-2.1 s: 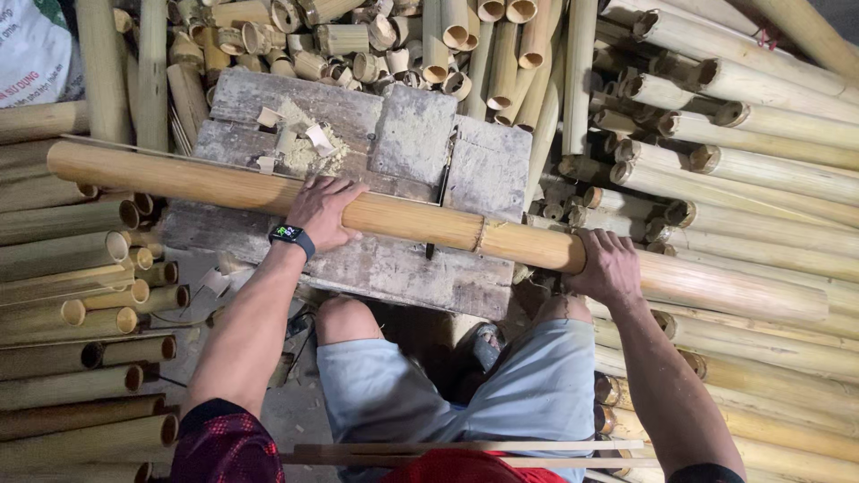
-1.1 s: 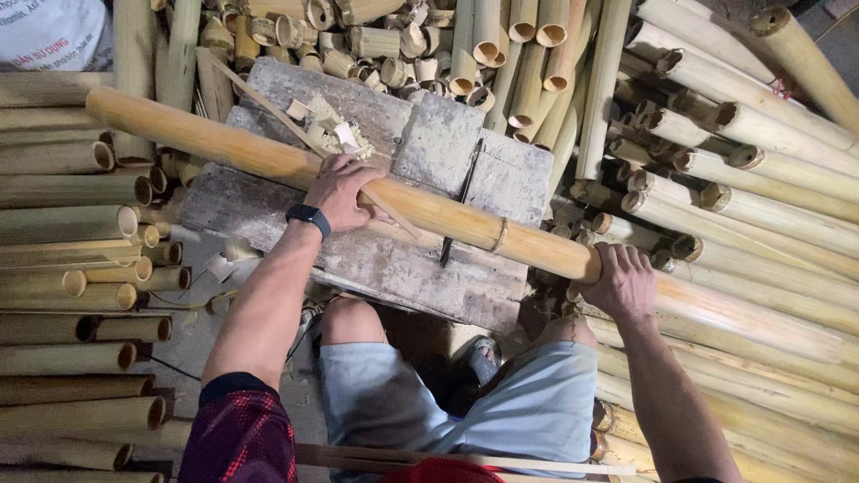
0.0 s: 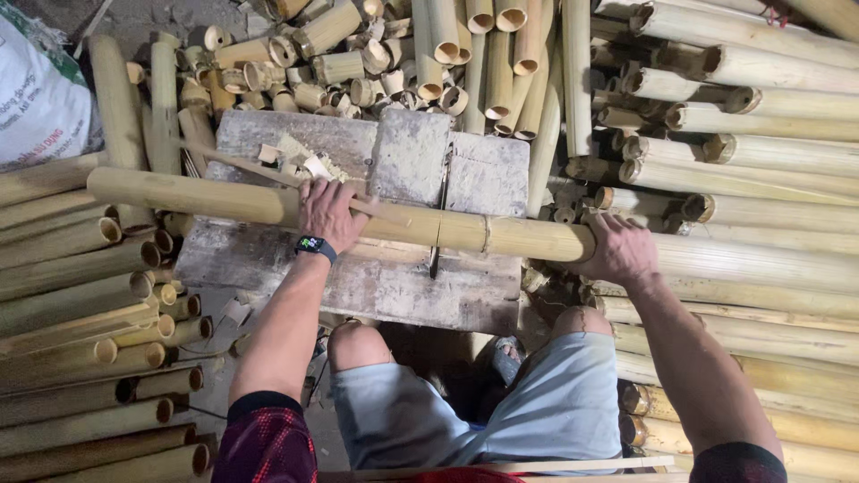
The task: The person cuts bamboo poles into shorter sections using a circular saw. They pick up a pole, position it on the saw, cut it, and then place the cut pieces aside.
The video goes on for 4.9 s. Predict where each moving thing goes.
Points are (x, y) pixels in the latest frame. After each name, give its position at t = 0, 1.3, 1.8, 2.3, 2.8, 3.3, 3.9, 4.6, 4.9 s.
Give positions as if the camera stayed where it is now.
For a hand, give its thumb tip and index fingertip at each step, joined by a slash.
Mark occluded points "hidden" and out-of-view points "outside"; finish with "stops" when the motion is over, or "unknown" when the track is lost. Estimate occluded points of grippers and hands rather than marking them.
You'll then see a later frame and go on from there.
long bamboo pole: (470, 232) (456, 292) (482, 316) (488, 339) (528, 343) (634, 362) (662, 406) stops
bamboo tube section: hidden hidden hidden hidden hidden (490, 316) (713, 315) (611, 151) (646, 69)
thin bamboo measuring stick: (289, 181) (274, 203) (259, 266) (278, 321) (345, 310) (440, 241) (648, 282) (259, 419) (398, 369)
left hand: (377, 203)/(355, 195) (360, 293)/(379, 256) (348, 327)/(367, 278) (344, 370)/(354, 304) (384, 357)/(405, 303) (439, 291)/(483, 289) (623, 352)/(637, 349) (393, 383)/(393, 367) (446, 372)/(454, 355)
right hand: (563, 265)/(589, 214) (583, 328)/(587, 281) (597, 354)/(601, 315) (591, 360)/(604, 318) (596, 349)/(627, 323) (600, 372)/(626, 342) (575, 455)/(577, 372) (580, 221)/(587, 202) (551, 201)/(549, 166)

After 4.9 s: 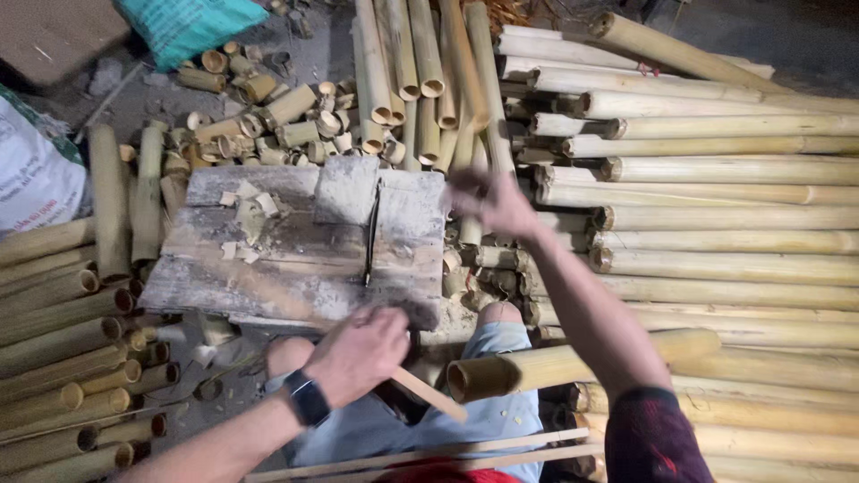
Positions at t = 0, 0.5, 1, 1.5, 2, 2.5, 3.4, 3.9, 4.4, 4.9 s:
long bamboo pole: (580, 364) (602, 344) (517, 353) (472, 354) (495, 347) (491, 341) (500, 333) (547, 240) (583, 156) (551, 285)
thin bamboo measuring stick: (329, 329) (667, 278) (493, 355) (447, 363) (482, 397) (439, 403) stops
thin bamboo measuring stick: (419, 453) (419, 453) (419, 453) (419, 453) (419, 453) (467, 435) (490, 321) (525, 221) (520, 248) (516, 270)
left hand: (388, 351)/(393, 336) (514, 408)/(509, 339) (358, 385)/(377, 332) (323, 368)/(327, 346) (319, 350)/(330, 329) (328, 361)/(338, 329) (361, 343)/(353, 313) (478, 299)/(474, 241) (595, 288)/(573, 222) (458, 285)/(462, 255)
right hand: (454, 198)/(454, 176) (650, 298)/(637, 285) (596, 380)/(590, 367) (514, 358)/(509, 340) (510, 406)/(502, 387) (474, 442)/(464, 426) (531, 341)/(516, 307) (584, 277)/(663, 224) (533, 210)/(562, 153) (513, 302)/(530, 261)

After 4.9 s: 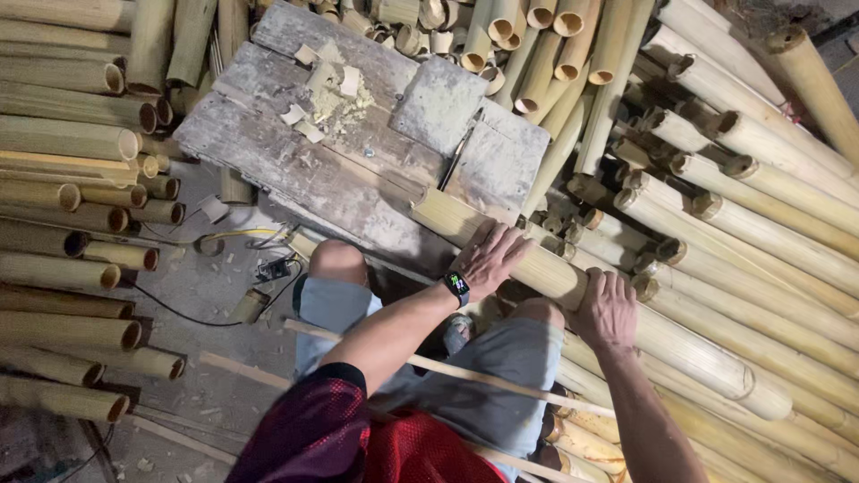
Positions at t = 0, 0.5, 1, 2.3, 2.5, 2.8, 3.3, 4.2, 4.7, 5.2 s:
long bamboo pole: (597, 303) (590, 285) (595, 278) (610, 274) (610, 273) (611, 274) (613, 274) (611, 293) (550, 321) (474, 318)
thin bamboo measuring stick: (591, 284) (579, 256) hidden hidden hidden hidden hidden hidden (553, 302) (462, 295)
left hand: (509, 264)/(531, 237) (508, 262)/(521, 225) (505, 249)/(527, 214) (507, 245)/(522, 218) (512, 252)/(531, 215) (512, 236)/(529, 212) (510, 237)/(529, 211) (507, 240)/(514, 187) (394, 220)/(375, 202) (261, 249)/(229, 241)
right hand: (554, 304)/(593, 273) (567, 288)/(586, 256) (631, 320)/(657, 286) (637, 317)/(669, 280) (637, 317)/(664, 279) (636, 314)/(663, 280) (635, 312)/(662, 277) (621, 327)/(652, 298) (567, 358)/(603, 333) (489, 338)/(524, 311)

